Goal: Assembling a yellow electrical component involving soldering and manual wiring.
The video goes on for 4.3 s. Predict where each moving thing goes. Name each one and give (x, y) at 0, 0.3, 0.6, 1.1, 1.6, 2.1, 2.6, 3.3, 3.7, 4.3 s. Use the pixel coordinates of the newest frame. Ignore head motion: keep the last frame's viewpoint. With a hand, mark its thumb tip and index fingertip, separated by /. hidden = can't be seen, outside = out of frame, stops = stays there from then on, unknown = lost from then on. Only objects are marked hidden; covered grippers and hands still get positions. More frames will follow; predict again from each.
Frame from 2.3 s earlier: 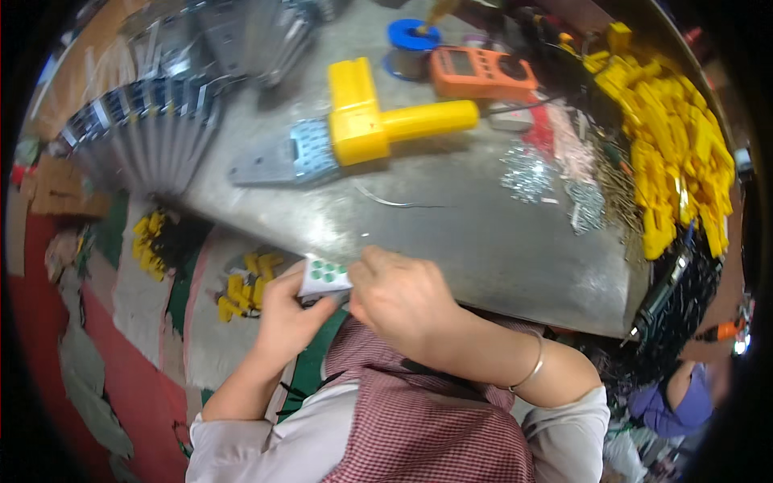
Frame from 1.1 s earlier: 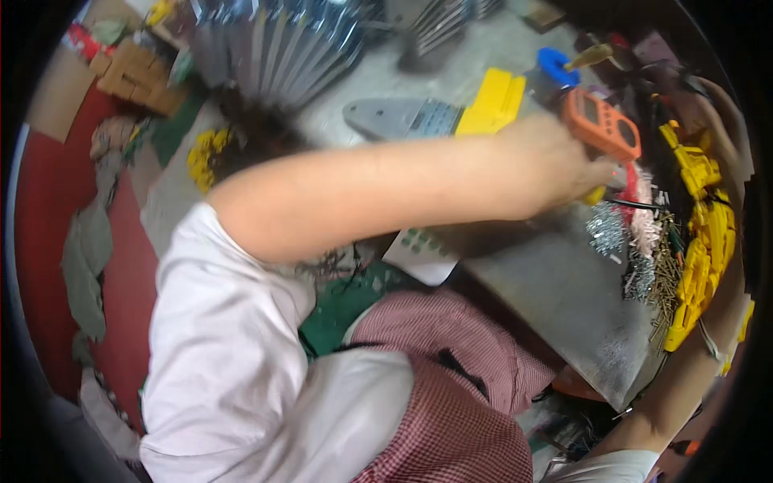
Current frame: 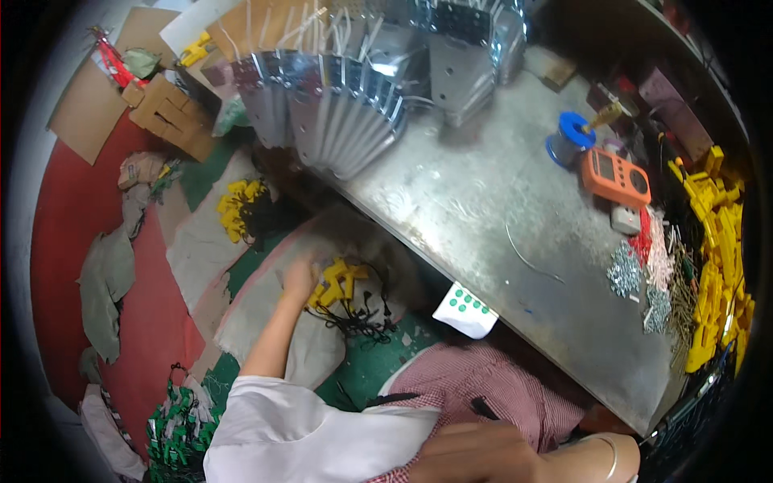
perforated metal heating plate with white wires: (251, 97) (275, 80) (238, 68) (625, 335) (611, 336) (612, 347) (611, 341) (586, 334) stops
black spacer piece: hidden hidden hidden hidden hidden (655, 353) (638, 366) (641, 359) stops
yellow plastic handle shell: hidden hidden hidden hidden hidden hidden hidden (725, 309) (652, 336) (651, 314)
left hand: (317, 267)/(314, 247) (285, 120)/(258, 106) (238, 106)/(196, 86) (555, 354)/(610, 309) (588, 370)/(627, 328) (595, 370)/(623, 339) (589, 379)/(647, 332) (586, 387)/(640, 329) (656, 361)/(646, 307) (654, 345)/(639, 308)
right hand: outside outside outside (719, 322)/(716, 316) (708, 250)/(712, 249) (642, 373)/(651, 362) (604, 378)/(619, 362) (716, 339)/(719, 342) (662, 382)/(659, 367) (673, 379)/(678, 380)

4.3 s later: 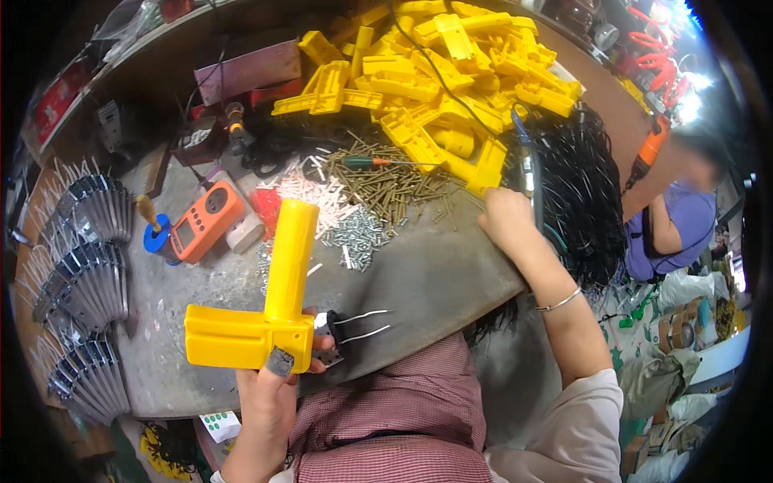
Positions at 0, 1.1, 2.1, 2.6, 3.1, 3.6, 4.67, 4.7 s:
perforated metal heating plate with white wires: (312, 342) (312, 342) (312, 342) (308, 351) (312, 346) (269, 358) hidden hidden
black spacer piece: (331, 334) hidden hidden (346, 340) (351, 332) hidden hidden hidden
yellow plastic handle shell: (275, 314) (350, 308) (351, 297) (376, 315) (383, 302) (344, 328) (332, 313) (332, 313)
dark green electric screwdriver: (531, 184) (531, 184) (531, 184) (531, 184) (531, 184) (531, 184) (526, 189) (518, 197)
left hand: (281, 352)/(285, 305) (340, 355)/(321, 315) (330, 360)/(307, 289) (344, 366)/(328, 308) (350, 365)/(328, 301) (341, 377)/(363, 312) (338, 347)/(329, 278) (340, 348)/(330, 278)
right hand: (486, 215)/(492, 207) (378, 311)/(374, 293) (393, 310)/(358, 288) (404, 325)/(387, 293) (406, 338)/(389, 303) (430, 304)/(430, 262) (499, 177)/(463, 166) (506, 173)/(472, 167)

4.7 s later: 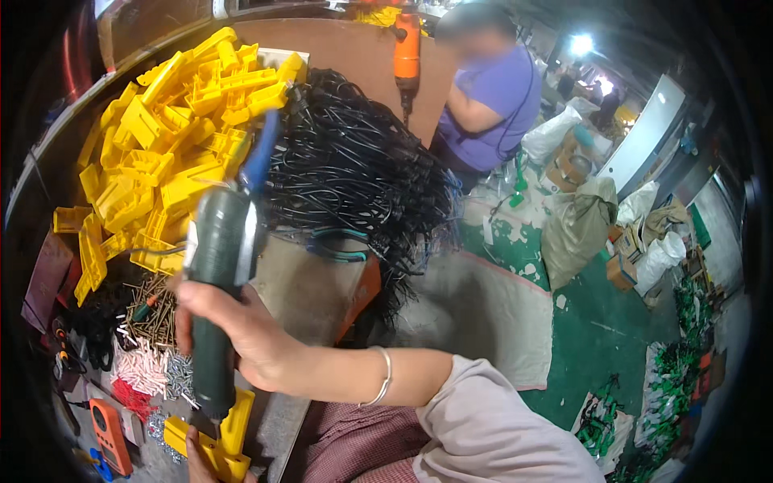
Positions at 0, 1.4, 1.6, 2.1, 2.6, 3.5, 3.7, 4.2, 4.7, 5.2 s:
yellow plastic handle shell: (223, 447) (241, 449) (239, 446) (237, 440) (244, 440) (244, 441) (244, 442) (243, 448) stops
dark green electric screwdriver: (217, 290) (249, 347) (255, 342) (262, 342) (257, 348) (257, 346) (258, 344) (255, 349) (246, 351) (282, 363)
left hand: (252, 468)/(188, 434) (249, 476)/(176, 436) (188, 475)/(174, 464) outside/(215, 482) outside outside/(215, 476) outside/(219, 477) outside/(220, 480) outside/(221, 480) outside/(214, 471)
right hand: (181, 288)/(174, 288) (253, 289)/(227, 292) (255, 287)/(231, 291) (260, 286)/(237, 289) (262, 292)/(233, 303) (256, 294)/(232, 296) (259, 292)/(234, 297) (251, 289)/(230, 298) (235, 291)/(219, 305) (287, 296)/(250, 303)

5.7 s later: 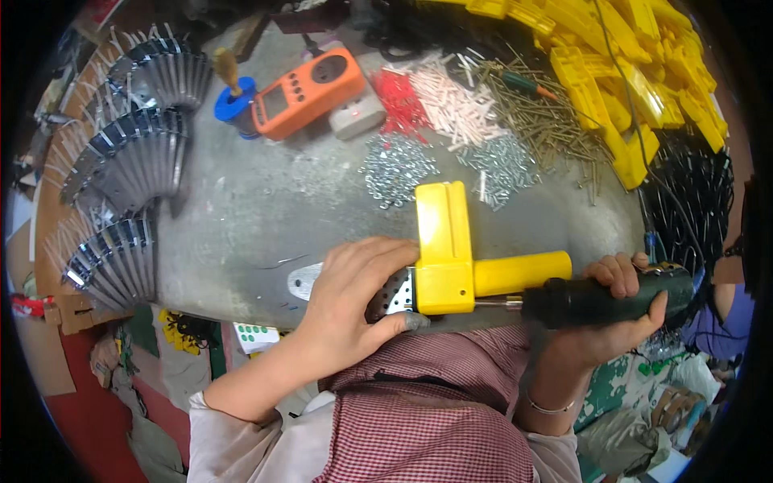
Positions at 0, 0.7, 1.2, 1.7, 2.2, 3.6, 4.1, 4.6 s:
perforated metal heating plate with white wires: (365, 289) (366, 277) (366, 277) (367, 273) (369, 280) (329, 250) (320, 248) (318, 240)
yellow plastic handle shell: (455, 264) (461, 261) (461, 261) (460, 263) (460, 265) (414, 276) (409, 260) (424, 261)
dark green electric screwdriver: (606, 299) (611, 287) (611, 290) (608, 294) (610, 300) (657, 214) stops
black power cord: hidden hidden hidden hidden hidden hidden (716, 206) (735, 211)
left hand: (406, 315)/(411, 251) (359, 168)/(363, 162) (380, 282)/(374, 271) (389, 324)/(392, 313) (392, 316)/(400, 305) (325, 254)/(327, 211) (340, 282)/(347, 227) (327, 270)/(319, 218)
right hand: (662, 289)/(645, 259) (662, 289)/(646, 253) (660, 291)/(645, 256) (661, 292)/(646, 264) (665, 289)/(647, 261) (531, 231)/(534, 229) (716, 210)/(721, 213) (744, 217)/(736, 212)

